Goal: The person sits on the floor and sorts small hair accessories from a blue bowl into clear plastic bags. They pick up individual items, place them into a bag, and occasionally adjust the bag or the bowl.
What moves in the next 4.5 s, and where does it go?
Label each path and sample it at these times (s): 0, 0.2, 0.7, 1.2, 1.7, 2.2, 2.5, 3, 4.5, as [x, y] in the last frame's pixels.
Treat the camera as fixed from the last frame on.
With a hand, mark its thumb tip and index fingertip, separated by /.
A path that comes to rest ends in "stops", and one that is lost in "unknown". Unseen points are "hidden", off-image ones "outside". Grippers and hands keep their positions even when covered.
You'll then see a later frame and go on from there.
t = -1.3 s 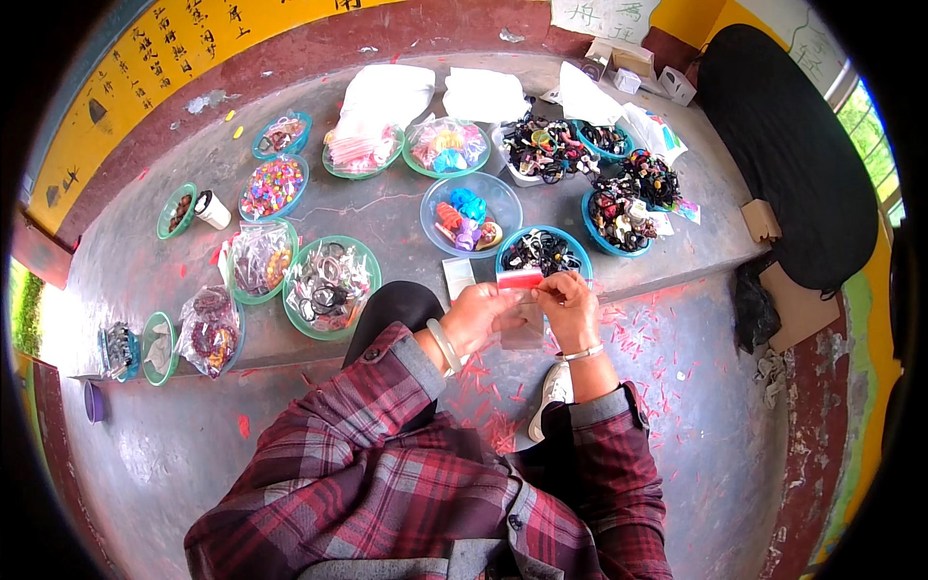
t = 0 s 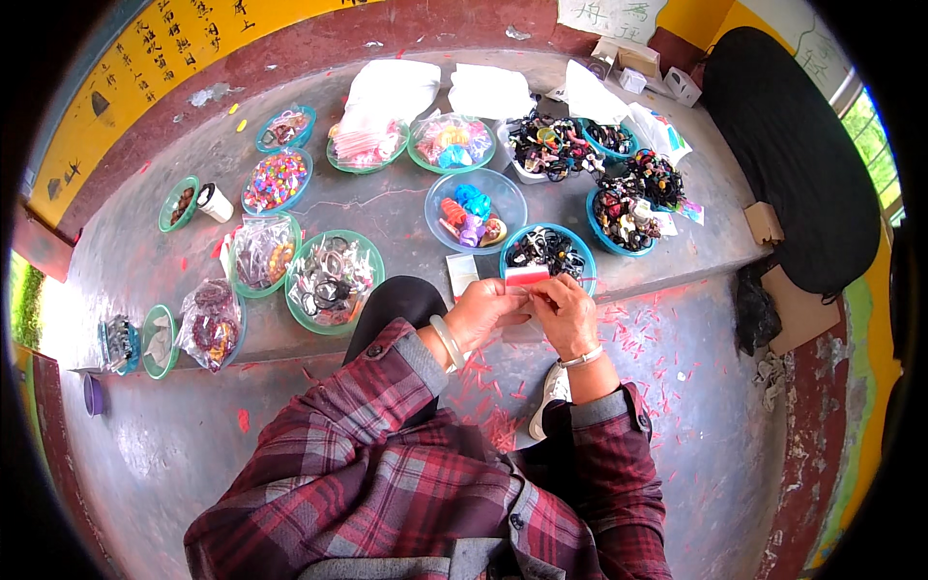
clear plastic bag with red strip: [525, 299] [525, 300] [525, 305] [525, 312] [527, 313] [525, 302] [518, 290] [512, 288] [459, 266]
clear plastic bag with red strip: hidden hidden hidden hidden [565, 307] [568, 304] [566, 304] [598, 297] [557, 290]
small brown hair tie: hidden hidden hidden hidden [543, 310] [552, 303] [565, 299] [586, 292] [561, 293]
left hand: [522, 293]/[534, 290] [525, 297]/[535, 295] [527, 302]/[537, 297] [532, 307]/[541, 305] [527, 301]/[534, 305] [515, 290]/[525, 285] [506, 276]/[516, 273] [498, 275]/[505, 273] [555, 283]/[556, 278]
right hand: [540, 295]/[541, 288] [539, 296]/[542, 289] [536, 299]/[538, 299] [538, 300]/[543, 297] [551, 287]/[548, 292] [567, 279]/[564, 282] [549, 292]/[551, 290] [609, 273]/[604, 274] [564, 292]/[560, 291]

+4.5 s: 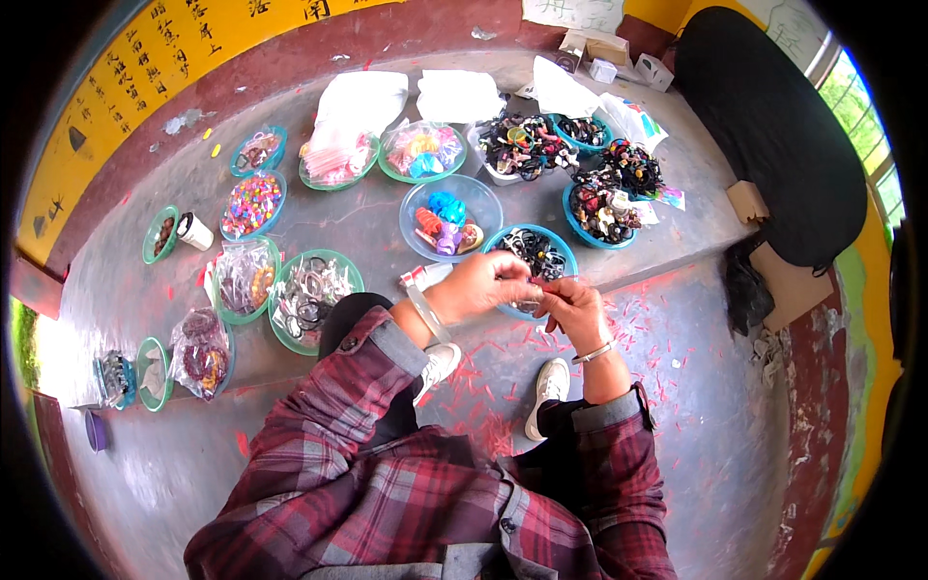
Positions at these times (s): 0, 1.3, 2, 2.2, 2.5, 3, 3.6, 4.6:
clear plastic bag with red strip: [534, 294] [536, 275] [537, 274] [536, 275] [538, 274] [537, 273] [534, 271] [526, 266]

